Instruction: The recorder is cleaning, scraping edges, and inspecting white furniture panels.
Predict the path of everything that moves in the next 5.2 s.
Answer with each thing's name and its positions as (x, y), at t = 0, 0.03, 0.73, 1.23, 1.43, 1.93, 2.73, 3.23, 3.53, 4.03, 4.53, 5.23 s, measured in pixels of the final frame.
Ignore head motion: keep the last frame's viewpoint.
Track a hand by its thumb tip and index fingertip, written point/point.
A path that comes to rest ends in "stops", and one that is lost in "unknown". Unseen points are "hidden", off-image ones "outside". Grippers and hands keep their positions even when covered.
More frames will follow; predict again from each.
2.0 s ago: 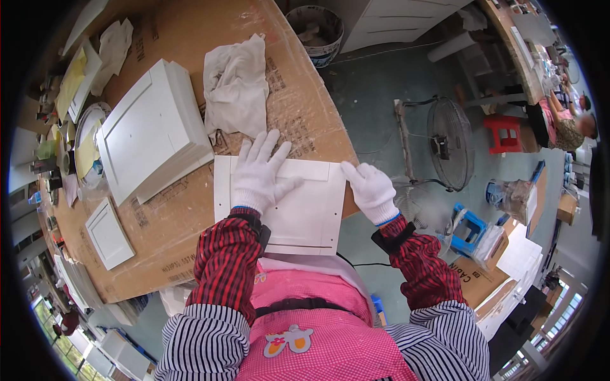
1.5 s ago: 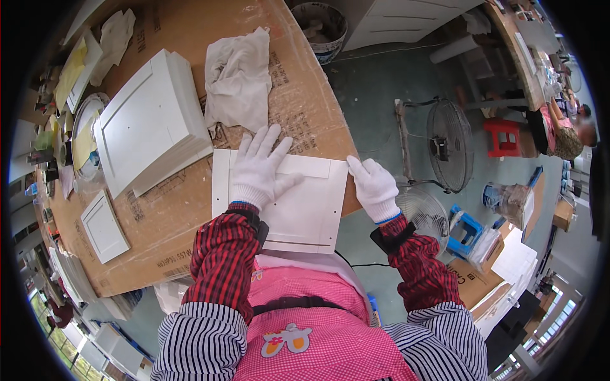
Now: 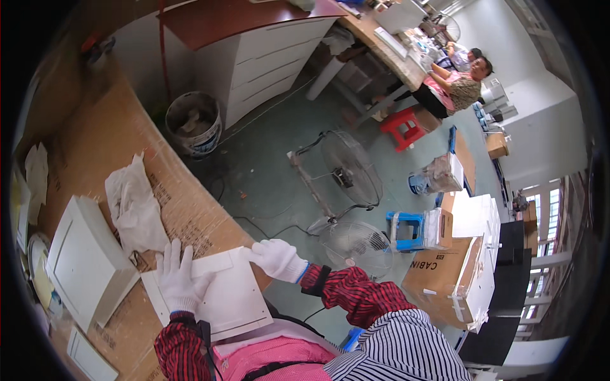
small scraper blade with black handle: hidden hidden hidden hidden (266, 253) hidden hidden hidden hidden hidden (249, 230) hidden
right hand: (256, 261)/(247, 254) (256, 259)/(248, 251) (251, 256)/(241, 244) (245, 247)/(243, 234) (258, 251)/(258, 244) (245, 273)/(237, 264) (245, 271)/(240, 263) (245, 272)/(239, 263) (246, 272)/(239, 263) (245, 269)/(239, 261) (254, 238)/(249, 229) (251, 255)/(237, 251)

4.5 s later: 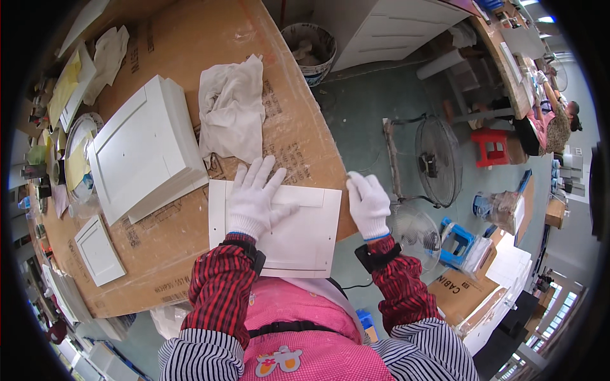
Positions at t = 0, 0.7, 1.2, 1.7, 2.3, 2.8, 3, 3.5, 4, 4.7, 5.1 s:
white panel with groove and holes: (275, 229) (273, 229) (267, 225) (273, 216) (268, 206) (271, 214) (266, 218) (266, 222) stops
small scraper blade with black handle: (349, 177) hidden hidden hidden (313, 259) (355, 210) (343, 192) hidden hidden hidden hidden
left hand: (292, 207)/(279, 171) (290, 206)/(277, 169) (277, 208)/(266, 173) (287, 201)/(277, 170) (257, 180)/(250, 161) (260, 186)/(248, 165) (259, 191)/(242, 169) (279, 186)/(256, 151) (282, 185)/(257, 152) stops
right hand: (351, 187)/(350, 176) (338, 203)/(328, 193) (321, 276)/(314, 263) (322, 254)/(312, 256) (319, 262)/(308, 265) (358, 220)/(358, 207) (348, 200)/(343, 187) (320, 181)/(304, 175) (320, 179)/(301, 173) (369, 255)/(353, 253) (327, 196)/(306, 194)

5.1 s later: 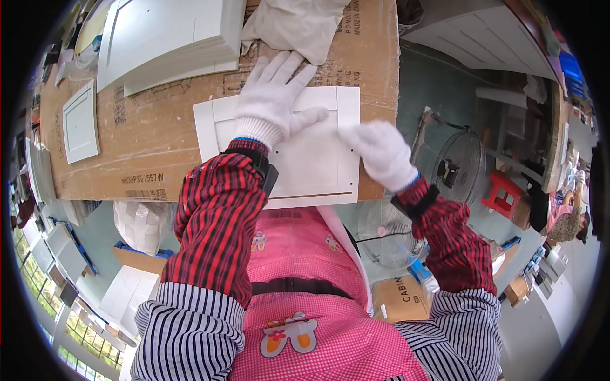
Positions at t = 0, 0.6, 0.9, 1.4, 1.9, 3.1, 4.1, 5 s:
right hand: (360, 148)/(340, 134) (368, 213)/(347, 200) (369, 156)/(351, 136) (374, 91)/(361, 77) (370, 226)/(354, 215) (358, 205)/(343, 187) (358, 209)/(343, 193) (356, 221)/(340, 207)

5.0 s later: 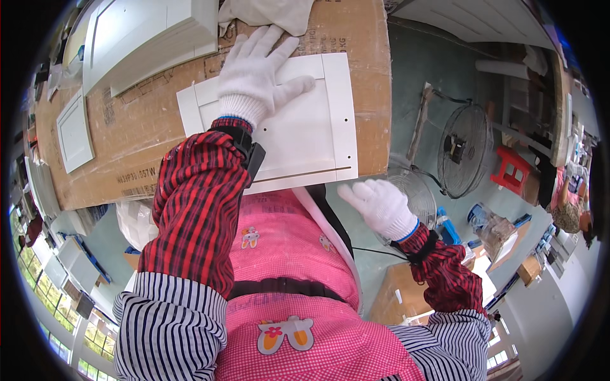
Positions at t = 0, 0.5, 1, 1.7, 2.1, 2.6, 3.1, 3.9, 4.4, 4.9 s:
white panel with groove and holes: (271, 123) (271, 123) (272, 124) (272, 125) (272, 125) (273, 125) (271, 124) (272, 126) (240, 153) (272, 188)
small scraper blade with black handle: hidden hidden hidden hidden hidden hidden hidden (292, 189) (295, 172) (323, 123)
left hand: (305, 78)/(291, 35) (306, 79)/(293, 33) (308, 78)/(293, 32) (307, 78)/(293, 34) (308, 78)/(293, 34) (308, 79)/(293, 33) (309, 77)/(293, 33) (279, 87)/(252, 58) (200, 141)/(199, 125) (257, 230)/(253, 160)
right hand: (362, 200)/(343, 186) (360, 187)/(345, 170) (362, 188)/(346, 170) (366, 190)/(344, 171) (361, 190)/(346, 173) (355, 196)/(340, 179) (356, 199)/(345, 184) (301, 194)/(295, 196) (301, 179)/(298, 178) (327, 136)/(327, 122)

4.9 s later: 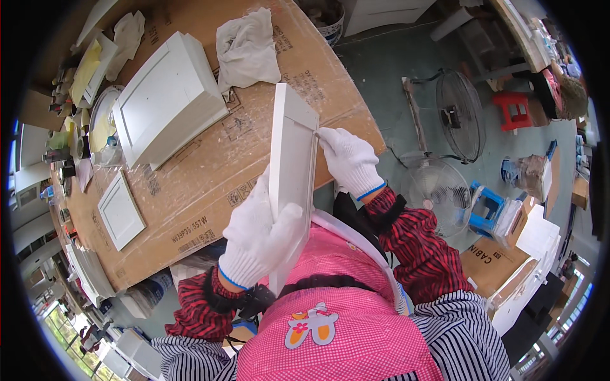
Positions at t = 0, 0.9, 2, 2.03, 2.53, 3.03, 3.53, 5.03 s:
small scraper blade with black handle: (318, 135) (324, 138) hidden hidden hidden hidden hidden (327, 175)
left hand: (292, 207)/(276, 166) (308, 210)/(290, 165) (312, 213)/(293, 168) (312, 213)/(291, 168) (304, 211)/(286, 166) (308, 212)/(288, 168) (297, 208)/(284, 172) (296, 200)/(280, 163)
right hand: (325, 142)/(321, 133) (330, 146)/(324, 138) (328, 146)/(321, 135) (327, 146)/(320, 135) (319, 211)/(317, 201) (329, 144)/(321, 133) (320, 200)/(321, 189) (330, 179)/(329, 178)

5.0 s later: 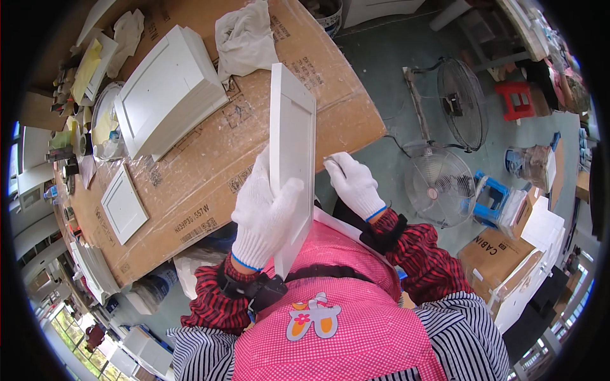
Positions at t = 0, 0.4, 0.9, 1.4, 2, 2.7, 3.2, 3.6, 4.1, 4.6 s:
white panel with groove and holes: (293, 162) (293, 162) (284, 166) (286, 160) (251, 128) (277, 145) (288, 160) (277, 159) (276, 169) (274, 174)
small scraper blade with black handle: (328, 159) (313, 172) (343, 177) (368, 166) (396, 154) (326, 116) (323, 158) (330, 168) (339, 181) (349, 195)
left hand: (294, 180)/(278, 145) (292, 182)/(277, 149) (277, 179)/(265, 153) (278, 160)/(271, 147) (220, 165)/(216, 143) (302, 197)/(296, 186) (301, 208)/(298, 206) (296, 203)/(297, 208) (294, 249)/(287, 229) (232, 212)/(236, 187)
right hand: (330, 163)/(330, 163) (316, 176)/(323, 178) (338, 171)/(332, 181) (324, 174)/(318, 183) (398, 131)/(389, 139) (330, 121)/(331, 117) (326, 159)/(329, 161) (322, 182)/(325, 179) (325, 157)/(324, 141) (344, 179)/(334, 186)

